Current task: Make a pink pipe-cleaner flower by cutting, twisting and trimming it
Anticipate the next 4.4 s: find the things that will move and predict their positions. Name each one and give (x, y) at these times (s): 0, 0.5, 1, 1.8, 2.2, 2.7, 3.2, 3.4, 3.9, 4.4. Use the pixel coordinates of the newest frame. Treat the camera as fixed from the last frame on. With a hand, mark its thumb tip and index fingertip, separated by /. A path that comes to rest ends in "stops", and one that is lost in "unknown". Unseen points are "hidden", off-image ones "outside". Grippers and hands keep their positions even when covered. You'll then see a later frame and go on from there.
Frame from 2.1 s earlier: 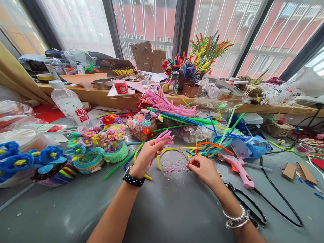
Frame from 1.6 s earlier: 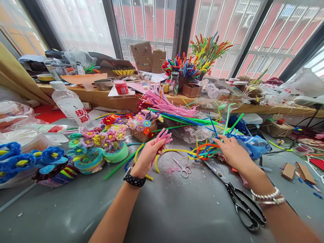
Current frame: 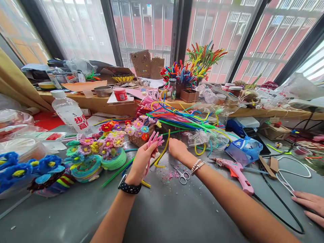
pink pipe-cleaner flower: (154, 142) (152, 140) (152, 140) (154, 140) (156, 140) (162, 144) (169, 150) (170, 151) (176, 159) (175, 154)
small silver scissors: (181, 175) (181, 175) (181, 175) (181, 175) (181, 175) (182, 173) (187, 163) (186, 163) (192, 158) (192, 161)
yellow pipe cleaner: (166, 148) (170, 156) (177, 108) (171, 106) hidden hidden hidden hidden hidden hidden
left hand: (160, 143)/(159, 148) (158, 141)/(158, 145) (158, 141)/(157, 142) (158, 142)/(158, 145) (160, 143)/(161, 142) (166, 145)/(164, 147) (172, 152)/(170, 150) (173, 153)/(169, 149) (180, 163)/(174, 158) (181, 156)/(171, 150)
right hand: (171, 145)/(170, 144) (175, 145)/(174, 148) (190, 107)/(189, 107) unknown

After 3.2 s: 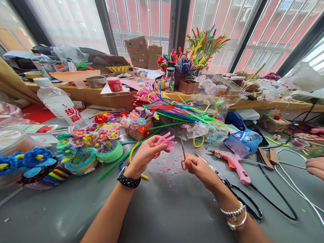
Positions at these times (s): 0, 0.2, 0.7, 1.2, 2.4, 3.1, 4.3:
pink pipe-cleaner flower: (166, 142) (167, 143) (173, 151) (172, 146) (168, 149) (164, 148) (165, 148)
small silver scissors: (184, 155) (184, 155) (189, 150) (190, 153) (180, 164) (177, 165) (178, 162)
left hand: (169, 144)/(167, 142) (170, 145)/(166, 142) (177, 155)/(172, 150) (178, 148)/(169, 143) (172, 151)/(167, 138) (168, 150)/(162, 141) (169, 151)/(163, 143)
right hand: (182, 161)/(186, 172) (179, 163)/(182, 170) (184, 156)/(181, 157) (185, 154)/(182, 156) (176, 172)/(179, 185) (174, 168)/(181, 187) (178, 163)/(182, 182)

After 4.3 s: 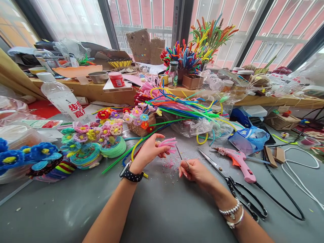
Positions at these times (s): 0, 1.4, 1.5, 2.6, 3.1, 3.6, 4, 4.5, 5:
pink pipe-cleaner flower: (168, 144) (174, 149) (174, 149) (173, 149) (175, 150) (174, 150) (173, 149) (166, 134) (171, 139)
small silver scissors: (181, 159) (184, 159) (184, 160) (183, 158) (184, 160) (184, 160) (187, 155) (186, 155) (189, 153)
left hand: (172, 147)/(166, 139) (176, 149)/(174, 157) (176, 149)/(173, 157) (175, 148)/(172, 156) (178, 150)/(172, 160) (176, 148)/(172, 159) (176, 148)/(172, 158) (167, 135)/(169, 139) (172, 139)/(171, 142)
right hand: (181, 160)/(185, 178) (182, 164)/(184, 178) (183, 164)/(184, 179) (180, 162)/(187, 177) (190, 165)/(183, 180) (189, 163)/(183, 178) (186, 160)/(188, 174) (185, 158)/(182, 174) (184, 160)/(186, 170)

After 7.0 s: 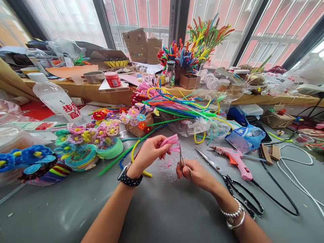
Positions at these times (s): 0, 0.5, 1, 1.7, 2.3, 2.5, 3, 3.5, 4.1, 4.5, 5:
pink pipe-cleaner flower: (171, 142) (170, 142) (170, 141) (171, 142) (175, 147) (175, 147) (174, 149) (174, 147) (174, 147) (176, 148) (176, 150)
small silver scissors: (181, 158) (182, 158) (181, 157) (184, 160) (184, 156) (184, 156) (184, 159) (183, 157) (187, 153) (185, 157) (185, 158)
left hand: (174, 145)/(171, 147) (173, 144)/(171, 147) (172, 143)/(167, 148) (172, 141)/(168, 148) (175, 146)/(171, 154) (175, 146)/(171, 154) (176, 148)/(169, 156) (175, 147)/(171, 155) (175, 146)/(171, 155) (175, 145)/(169, 157) (175, 147)/(172, 157)
right hand: (185, 168)/(182, 180) (184, 167)/(183, 180) (182, 166)/(183, 178) (177, 165)/(184, 173) (183, 164)/(187, 175) (184, 164)/(187, 175) (180, 163)/(187, 177) (181, 160)/(186, 176) (189, 158)/(183, 170) (181, 163)/(186, 173) (182, 163)/(186, 175)

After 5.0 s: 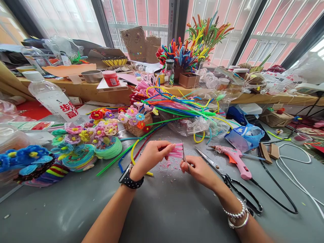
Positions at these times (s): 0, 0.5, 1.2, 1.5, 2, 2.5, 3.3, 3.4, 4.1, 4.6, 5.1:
pink pipe-cleaner flower: (175, 150) (173, 152) (174, 154) (174, 155) (173, 156) (172, 154) (172, 159) (172, 158) (171, 156) (162, 135) (156, 130)
left hand: (174, 146)/(172, 156) (175, 147)/(176, 154) (175, 149)/(173, 158) (175, 148)/(174, 157) (176, 150)/(173, 160) (174, 148)/(174, 155) (176, 150)/(171, 160) (175, 149)/(171, 160) (175, 148)/(172, 157) (166, 138)/(167, 137) (158, 132)/(158, 131)
right hand: (181, 163)/(186, 175) (183, 162)/(185, 177) (186, 165)/(185, 179) (184, 165)/(185, 179) (183, 164)/(184, 179) (179, 162)/(186, 178) (185, 167)/(183, 183) (184, 167)/(184, 183) (188, 161)/(183, 174) (181, 165)/(191, 163) (193, 161)/(192, 159)

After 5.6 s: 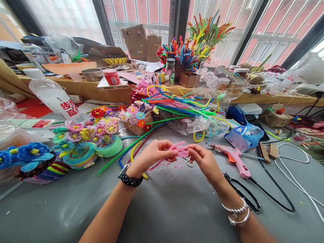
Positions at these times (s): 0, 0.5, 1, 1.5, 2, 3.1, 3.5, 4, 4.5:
pink pipe-cleaner flower: (175, 151) (164, 136) (178, 148) (179, 152) (171, 143) (182, 151) (183, 150) (185, 150) (197, 146)
left hand: (179, 153)/(177, 153) (166, 136)/(166, 137) (183, 151)/(184, 149) (186, 154)/(185, 158) (177, 141)/(177, 143) (186, 154)/(185, 157) (186, 149)/(185, 154) (184, 147)/(181, 148) (187, 153)/(188, 157)
right hand: (189, 149)/(184, 152) (184, 157)/(178, 152) (186, 152)/(184, 155) (187, 151)/(187, 156) (187, 153)/(188, 158) (192, 149)/(185, 151) (182, 157)/(181, 160) (183, 156)/(183, 162) (197, 144)/(197, 147)

